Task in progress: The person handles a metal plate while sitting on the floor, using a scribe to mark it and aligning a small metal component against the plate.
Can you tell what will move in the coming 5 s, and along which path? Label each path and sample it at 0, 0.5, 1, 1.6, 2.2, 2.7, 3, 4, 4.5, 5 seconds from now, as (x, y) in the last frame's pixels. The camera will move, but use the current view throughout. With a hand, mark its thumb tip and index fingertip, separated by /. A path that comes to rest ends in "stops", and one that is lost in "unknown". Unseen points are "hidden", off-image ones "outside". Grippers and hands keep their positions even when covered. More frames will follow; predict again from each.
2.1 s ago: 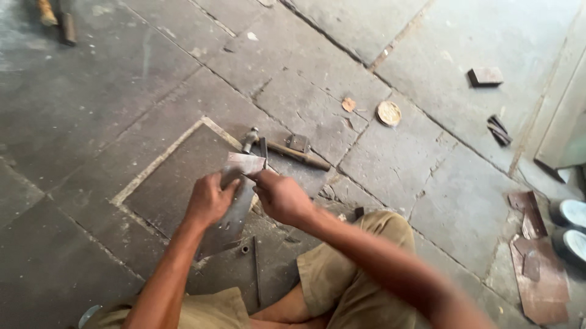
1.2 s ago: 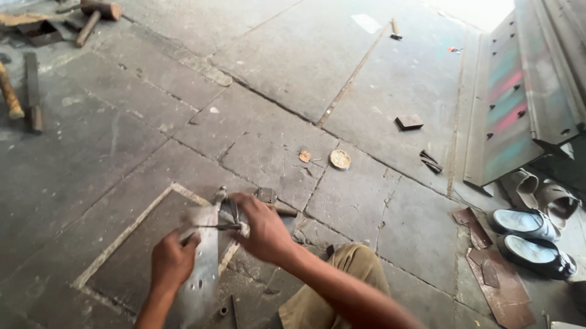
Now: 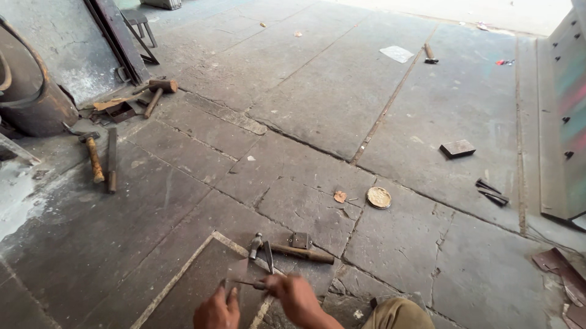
rectangular metal plate: (234, 291) (234, 288) (234, 286) (229, 284) (237, 297) (234, 297) (241, 292) (237, 298) (248, 297) (230, 294)
T-handle scribe tool (tap wrench): (258, 284) (261, 282) (261, 283) (258, 275) (259, 277) (255, 283) (261, 278) (256, 277) (272, 275) (255, 262)
left hand: (233, 292)/(226, 281) (232, 291)/(224, 282) (235, 290)/(231, 282) (229, 287)/(228, 290) (232, 288)/(229, 291) (230, 291)/(223, 290) (238, 291)/(232, 287) (232, 291)/(227, 296) (246, 291)/(244, 274) (223, 290)/(232, 280)
right hand: (270, 277)/(265, 271) (267, 275)/(263, 279) (273, 261)/(260, 267) (277, 260)/(275, 271) (268, 301)/(281, 277) (271, 284)/(277, 275) (280, 269)/(280, 270) (273, 288)/(280, 268) (289, 261)/(288, 280) (273, 266)/(279, 251)

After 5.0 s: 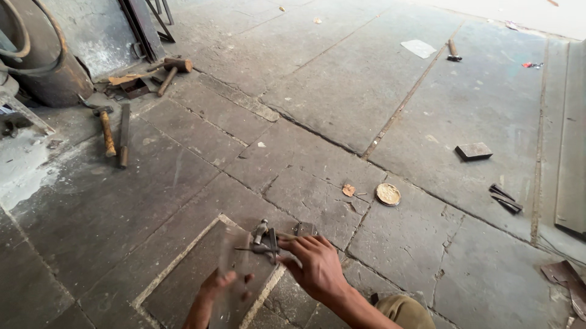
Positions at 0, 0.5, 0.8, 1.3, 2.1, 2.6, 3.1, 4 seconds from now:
rectangular metal plate: (234, 279) (242, 276) (237, 277) (241, 277) (265, 279) (273, 280) (273, 283) (266, 281)
T-handle scribe tool (tap wrench): (262, 249) (275, 256) (268, 254) (274, 256) (292, 274) (291, 283) (290, 292) hidden
left hand: (227, 274)/(237, 265) (252, 289)/(242, 261) (246, 280)/(238, 253) (248, 285)/(242, 260) (268, 308)/(263, 259) (272, 313)/(268, 261) (272, 315)/(269, 256) (269, 311)/(264, 257)
right hand: (280, 255)/(286, 240) (290, 246)/(281, 244) (291, 264)/(293, 246) (285, 264)/(295, 259) (278, 289)/(283, 267) (280, 284)/(279, 272) (283, 283)/(275, 269) (275, 289)/(276, 268)

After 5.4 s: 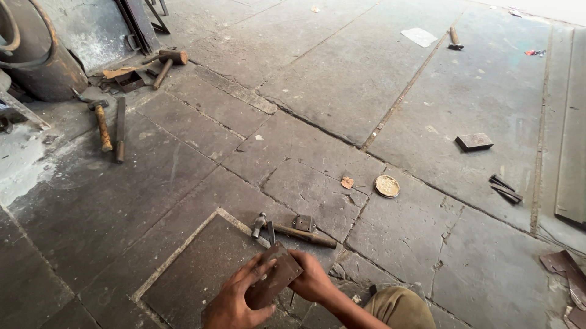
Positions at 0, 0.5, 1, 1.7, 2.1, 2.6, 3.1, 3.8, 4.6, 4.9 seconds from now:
rectangular metal plate: (273, 278) (267, 276) (271, 279) (238, 279) (252, 282) (256, 270) (248, 276) (248, 278) (259, 272) (256, 271)
T-handle scribe tool (tap wrench): (293, 296) (290, 286) (291, 272) (293, 254) (265, 283) (261, 276) (269, 280) (270, 282) (275, 281) (277, 281)
left hand: (273, 311)/(273, 258) (269, 307)/(265, 257) (272, 310)/(270, 259) (227, 266)/(233, 261) (236, 268)/(237, 269) (247, 263)/(246, 268) (244, 267)/(242, 279) (245, 268)/(243, 277) (251, 270)/(251, 283) (252, 271)/(249, 275)
right hand: (280, 277)/(280, 266) (284, 278)/(279, 264) (279, 284)/(276, 262) (287, 248)/(286, 251) (268, 291)/(262, 282) (270, 283)/(263, 270) (282, 264)/(277, 250) (279, 279)/(274, 260) (271, 296)/(263, 276) (269, 281)/(264, 271)

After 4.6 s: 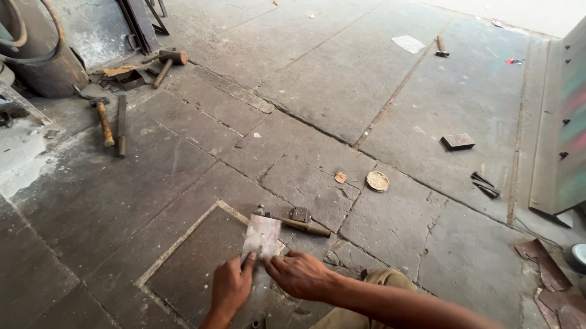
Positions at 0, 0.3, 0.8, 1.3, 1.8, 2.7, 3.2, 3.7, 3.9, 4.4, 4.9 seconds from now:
rectangular metal plate: (258, 258) (256, 255) (249, 256) (240, 265) (238, 252) (235, 257) (239, 259) stops
T-handle scribe tool (tap wrench): (275, 265) (276, 265) (264, 260) (261, 262) (263, 256) (257, 262) (260, 260) (260, 262) (264, 258) (260, 260) (262, 263)
left hand: (251, 256)/(251, 268) (253, 255)/(249, 260) (246, 253)/(242, 253) (234, 255)/(232, 263) (235, 253)/(234, 259) (229, 257)/(228, 264) (233, 256)/(231, 264) stops
right hand: (271, 276)/(263, 259) (269, 263)/(263, 256) (260, 264)/(257, 251) (271, 260)/(263, 246) (272, 244)/(264, 250) (266, 267)/(262, 249) (272, 257)/(268, 241) (269, 261)/(263, 252) (279, 245)/(270, 241) (278, 250)/(276, 231) (283, 259)/(279, 246)

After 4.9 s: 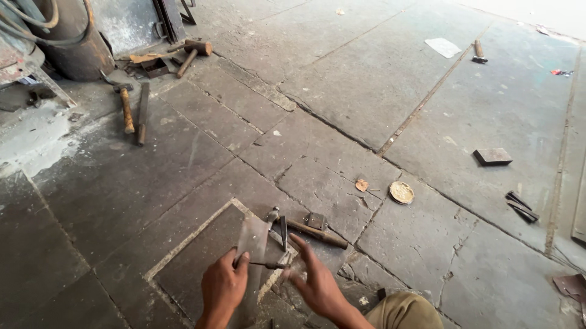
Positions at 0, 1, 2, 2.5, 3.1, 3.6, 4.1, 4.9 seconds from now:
rectangular metal plate: (251, 260) (255, 255) (253, 253) (251, 251) (260, 258) (285, 252) (278, 244) (261, 256)
T-handle scribe tool (tap wrench): (273, 266) (284, 249) (281, 246) (280, 242) (288, 251) (309, 268) (299, 257) (289, 254)
left hand: (246, 256)/(244, 263) (259, 262)/(259, 246) (249, 256)/(259, 242) (248, 257)/(261, 243) (260, 267)/(266, 246) (278, 286)/(275, 252) (275, 280)/(267, 246) (265, 272)/(260, 242)
right hand: (295, 264)/(292, 249) (297, 253)/(294, 240) (297, 261)/(299, 232) (300, 261)/(299, 235) (303, 242)/(304, 225) (315, 233)/(302, 238) (309, 239)/(301, 257) (297, 265)/(291, 248)

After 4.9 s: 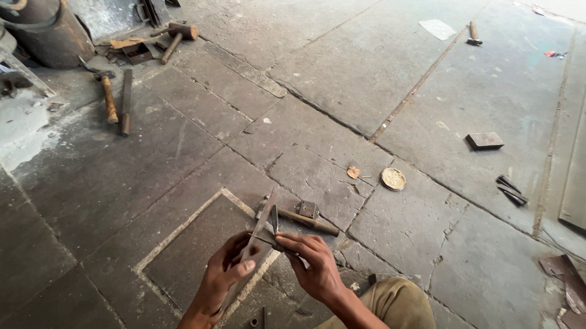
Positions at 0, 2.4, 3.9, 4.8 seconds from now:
rectangular metal plate: (250, 249) hidden (300, 246) (291, 241)
small square metal component: (307, 209) hidden hidden (305, 257)
right hand: (287, 257)/(280, 239) (297, 264)/(294, 256) (289, 258)/(293, 243) (291, 264)/(288, 248)

